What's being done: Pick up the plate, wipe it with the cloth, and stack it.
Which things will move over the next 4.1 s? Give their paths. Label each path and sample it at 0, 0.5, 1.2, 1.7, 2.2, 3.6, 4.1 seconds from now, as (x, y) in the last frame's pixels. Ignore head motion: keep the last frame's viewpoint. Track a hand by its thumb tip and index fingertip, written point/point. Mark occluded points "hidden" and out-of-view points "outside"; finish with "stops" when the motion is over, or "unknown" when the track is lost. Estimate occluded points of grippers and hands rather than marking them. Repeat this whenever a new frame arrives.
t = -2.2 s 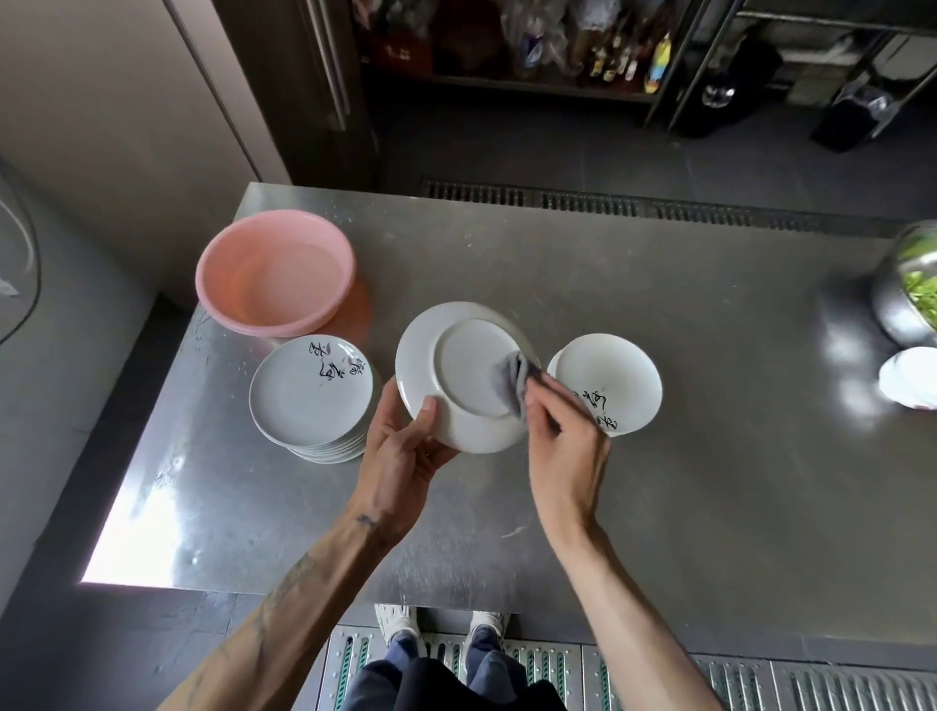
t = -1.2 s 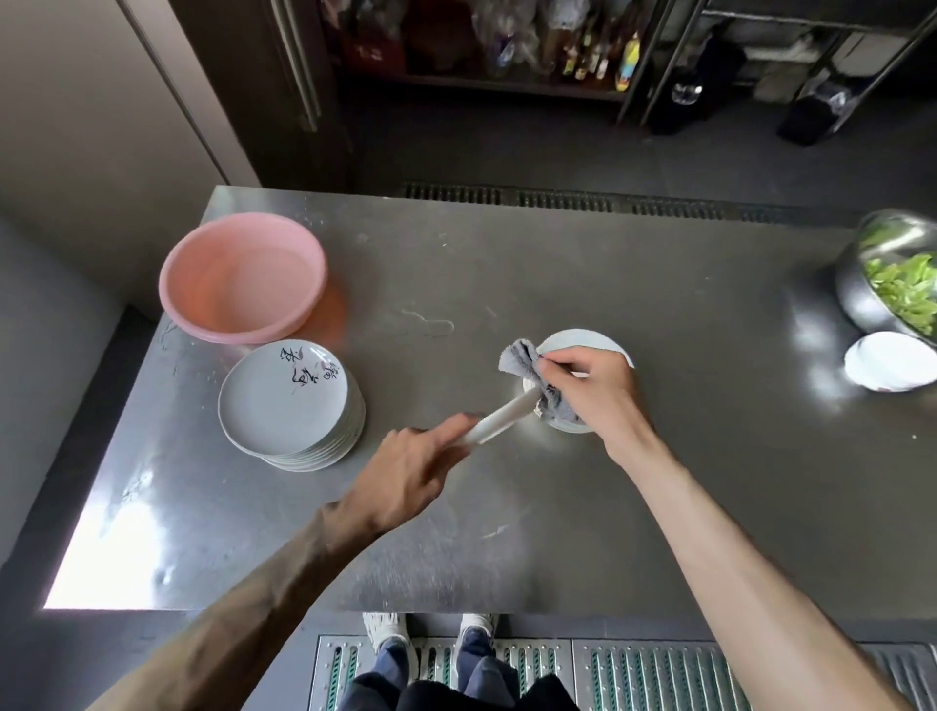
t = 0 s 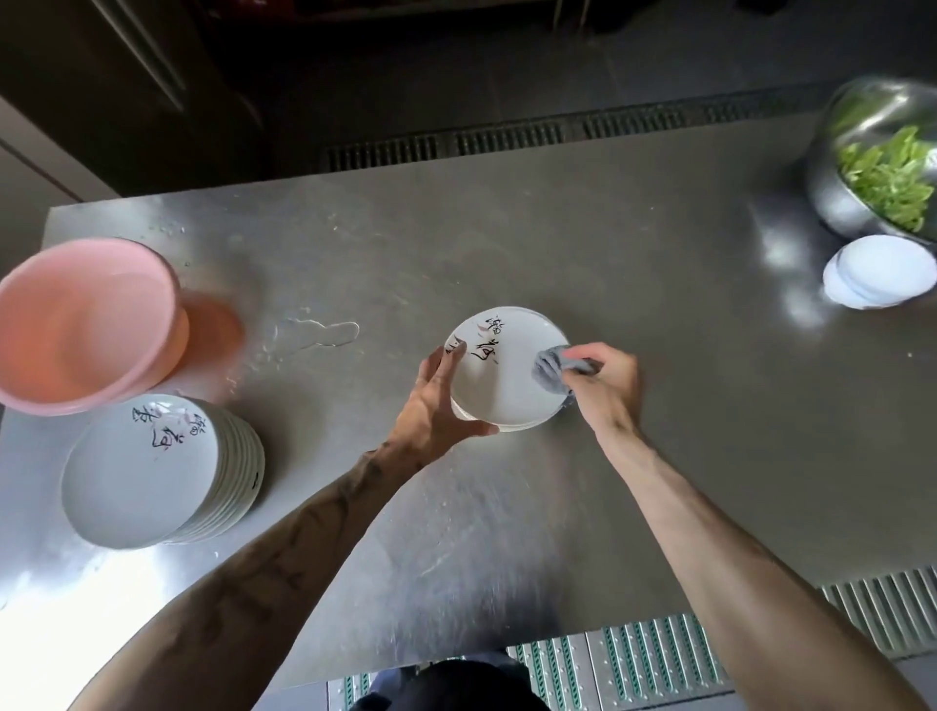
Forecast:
grey cloth: (555, 368) (575, 372) (385, 447) (362, 470) (349, 465) (353, 489) (352, 495)
white plate with calligraphy: (141, 471) (141, 471) (141, 471) (155, 467) (293, 477) (396, 501) (394, 501)
left hand: (492, 433)/(460, 346) (498, 431)/(466, 346) (111, 498)/(64, 465) (76, 507)/(61, 470) (211, 513)/(219, 474) (378, 566)/(326, 477) (379, 568)/(323, 480)
right hand: (571, 382)/(561, 360) (594, 385)/(584, 362) (403, 444)/(391, 425) (376, 471)/(367, 448) (364, 467)/(359, 441) (357, 509)/(349, 495) (357, 518)/(349, 506)

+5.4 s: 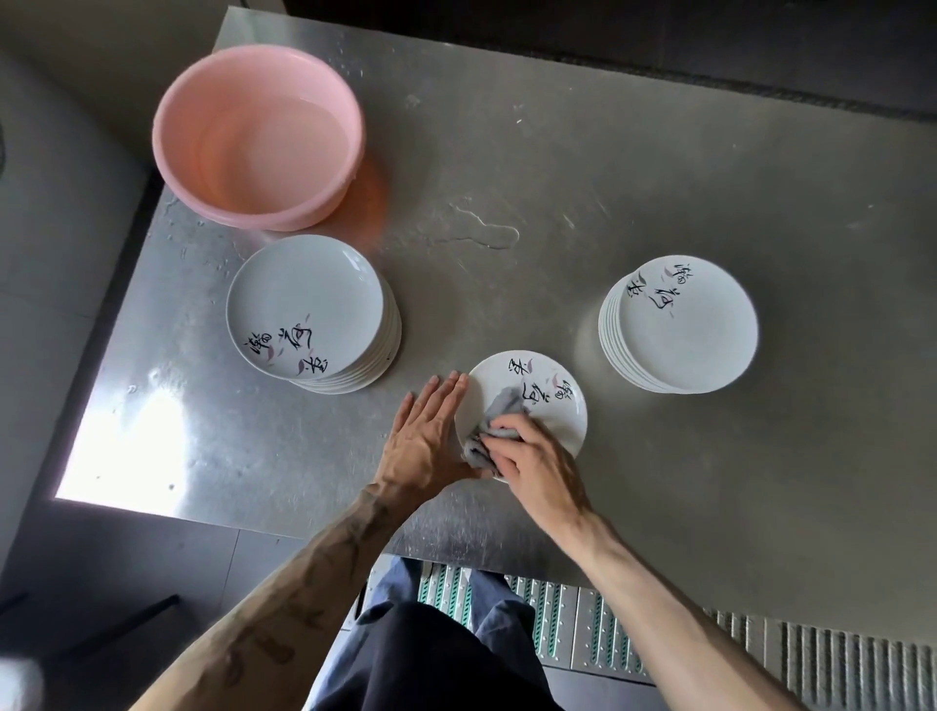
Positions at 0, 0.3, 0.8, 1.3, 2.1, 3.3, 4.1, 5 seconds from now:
grey cloth: (493, 427) (496, 434) (512, 449) (549, 422) (524, 382) (567, 425) (604, 347) (537, 350)
white plate with calligraphy: (521, 416) (521, 417) (522, 418) (523, 419) (527, 421) (533, 423) (558, 434) (547, 451)
left hand: (496, 474)/(458, 374) (495, 473)/(459, 374) (498, 474)/(462, 374) (498, 471)/(464, 373) (498, 474)/(470, 374) (502, 478)/(477, 381) (532, 426)/(538, 441) (512, 422)/(525, 390)
right hand: (492, 457)/(484, 439) (499, 456)/(492, 442) (516, 456)/(522, 445) (557, 439)/(554, 426) (527, 402)/(522, 391) (584, 434)/(581, 417) (632, 361)/(631, 344) (548, 383)/(560, 355)

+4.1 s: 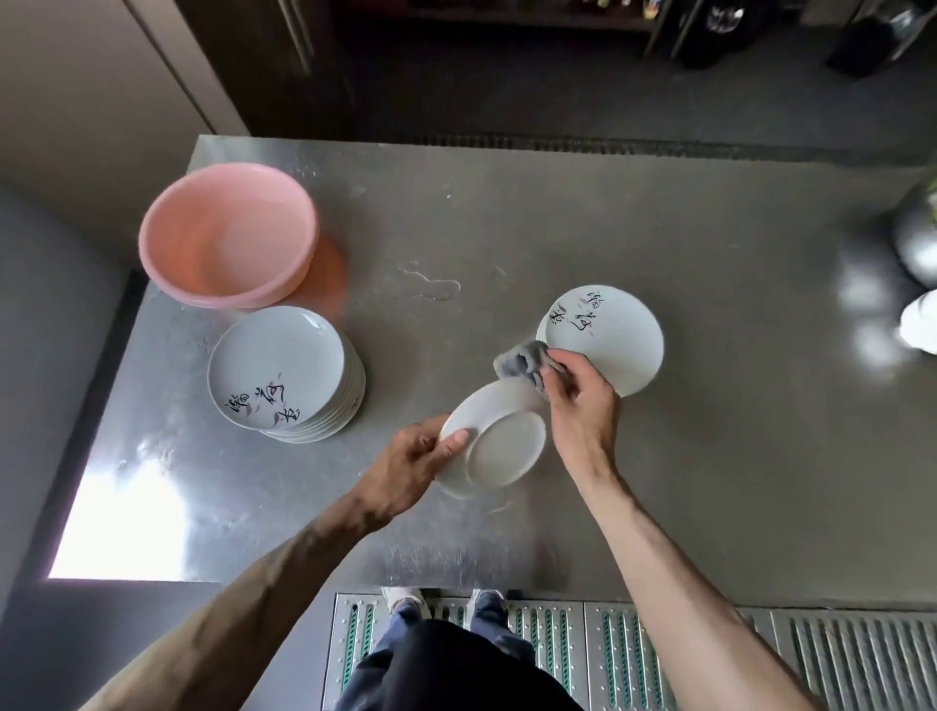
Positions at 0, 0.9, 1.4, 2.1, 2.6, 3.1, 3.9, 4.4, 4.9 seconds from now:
grey cloth: (524, 362) (453, 364) (460, 336) (486, 333) (466, 337) (423, 331) (460, 366) (465, 368) (514, 341)
white plate with calligraphy: (493, 437) (471, 448) (455, 426) (454, 413) (454, 402) (455, 414) (446, 363) (433, 344) (445, 367)
left hand: (469, 432)/(479, 446) (441, 423)/(453, 399) (424, 412)/(437, 393) (410, 403)/(428, 382) (416, 392)/(434, 375) (417, 395)/(434, 373) (411, 374)/(418, 364) (401, 358)/(408, 339) (399, 372)/(409, 357)
right hand: (549, 370)/(545, 356) (466, 389)/(472, 366) (467, 363)/(467, 338) (496, 360)/(489, 334) (475, 375)/(466, 346) (440, 353)/(423, 332) (463, 398)/(455, 368) (468, 405)/(467, 378) (526, 363)/(522, 337)

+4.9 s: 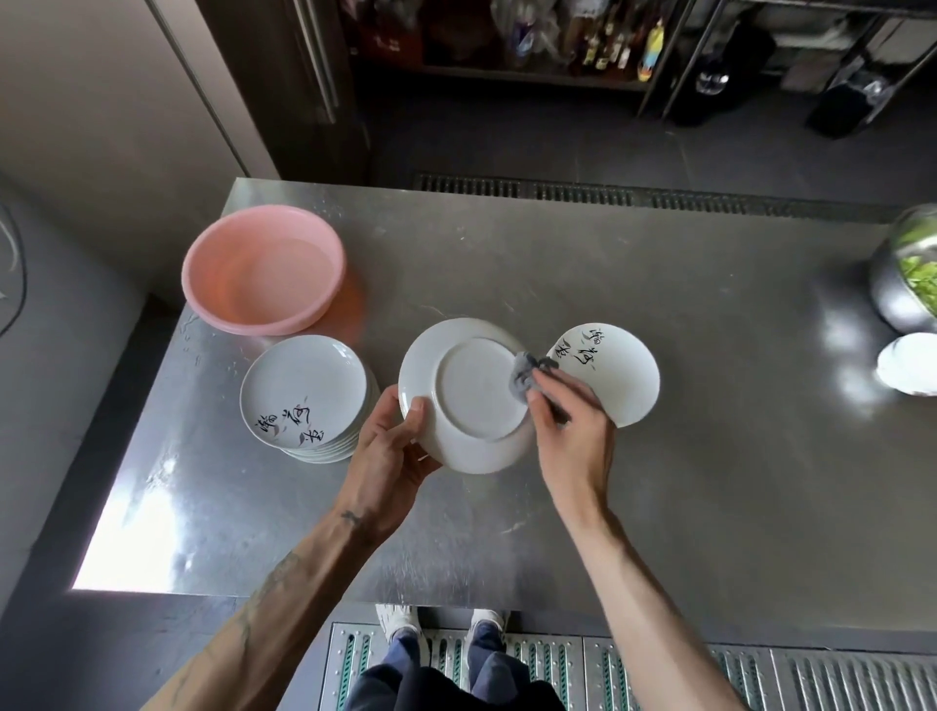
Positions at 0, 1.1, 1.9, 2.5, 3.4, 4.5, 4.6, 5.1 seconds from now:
grey cloth: (529, 375) (592, 404) (652, 378) (655, 373) (580, 389) (511, 423) (517, 423) (522, 423)
white plate with calligraphy: (471, 396) (532, 420) (598, 389) (600, 371) stops
white plate with calligraphy: (303, 391) (303, 391) (303, 391) (303, 391) (303, 391) (306, 394) (308, 394) (334, 395)
left hand: (429, 400)/(437, 386) (507, 435)/(510, 432) (579, 388)/(570, 350) (582, 420)/(569, 344) (417, 398)/(414, 379) (270, 416)/(250, 393) (263, 415)/(248, 392) (276, 422)/(277, 391)
right hand: (538, 395)/(536, 372) (577, 371)/(580, 376) (654, 383)/(659, 361) (657, 388)/(654, 365) (577, 397)/(584, 384) (516, 434)/(515, 416) (522, 435)/(521, 416) (528, 435)/(526, 417)

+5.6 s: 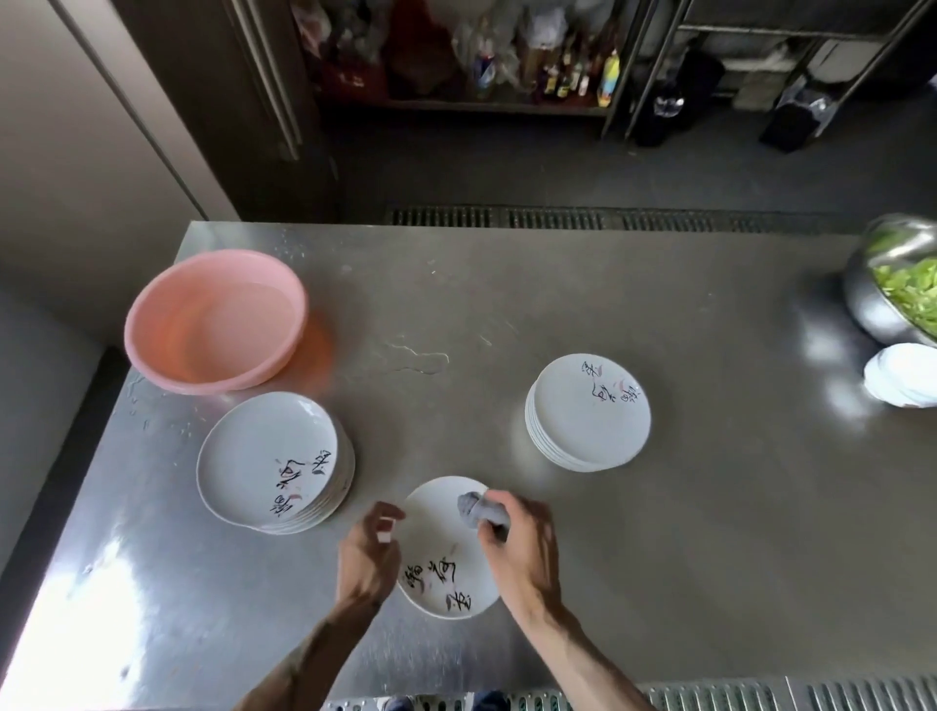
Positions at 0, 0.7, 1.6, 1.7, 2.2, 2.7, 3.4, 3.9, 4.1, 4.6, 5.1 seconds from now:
grey cloth: (479, 510) (440, 508) (467, 487) (463, 488) (450, 482) (428, 532) (426, 531) (443, 473) (434, 479) (488, 525) (450, 548)
white plate with calligraphy: (452, 547) (461, 538) stops
left hand: (383, 552)/(404, 522) (454, 592)/(408, 499) (453, 590)/(403, 497) (454, 590)/(403, 494) (453, 589)/(401, 498) (452, 593)/(400, 502) (450, 594)/(402, 502) (451, 593)/(399, 501) (451, 591)/(400, 501) (452, 592)/(399, 500) (451, 599)/(399, 500)
right hand: (485, 527)/(482, 498) (430, 551)/(427, 530) (470, 515)/(465, 494) (465, 517)/(463, 495) (456, 506)/(449, 494) (433, 557)/(422, 551) (435, 574)/(421, 548) (443, 511)/(435, 497) (446, 509)/(435, 493) (490, 552)/(482, 539) (451, 590)/(439, 569)

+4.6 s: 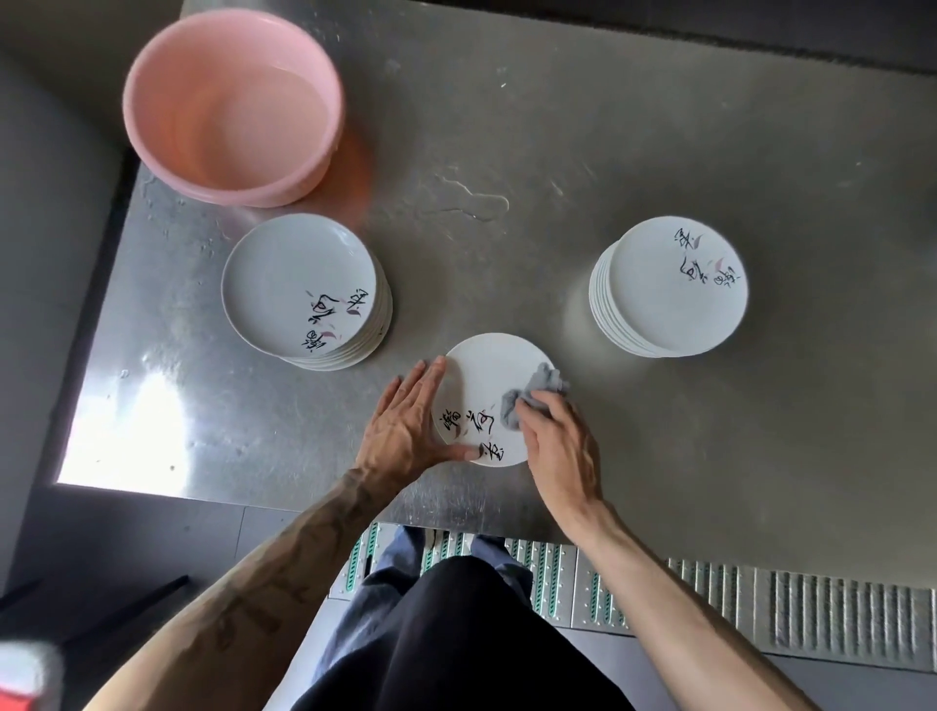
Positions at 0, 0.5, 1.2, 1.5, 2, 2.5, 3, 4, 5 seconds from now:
grey cloth: (529, 397) (486, 413) (506, 430) (540, 372) (548, 418) (592, 334) (498, 291) (569, 271) (578, 261)
white plate with calligraphy: (496, 400) (496, 400) (497, 403) (497, 402) (499, 399) (517, 353) (522, 383) (534, 372) (519, 356)
left hand: (484, 454)/(436, 358) (482, 461)/(436, 358) (480, 457)/(437, 358) (481, 456)/(438, 360) (484, 468)/(481, 384) (501, 377)/(471, 394) (495, 382)/(503, 362) (483, 382)/(510, 357) (457, 367)/(483, 335)
right hand: (527, 424)/(520, 410) (482, 453)/(472, 431) (499, 465)/(494, 445) (549, 402)/(542, 380) (550, 437)/(551, 411) (596, 351)/(603, 332) (521, 324)/(504, 296) (574, 315)/(568, 268) (610, 295)/(598, 254)

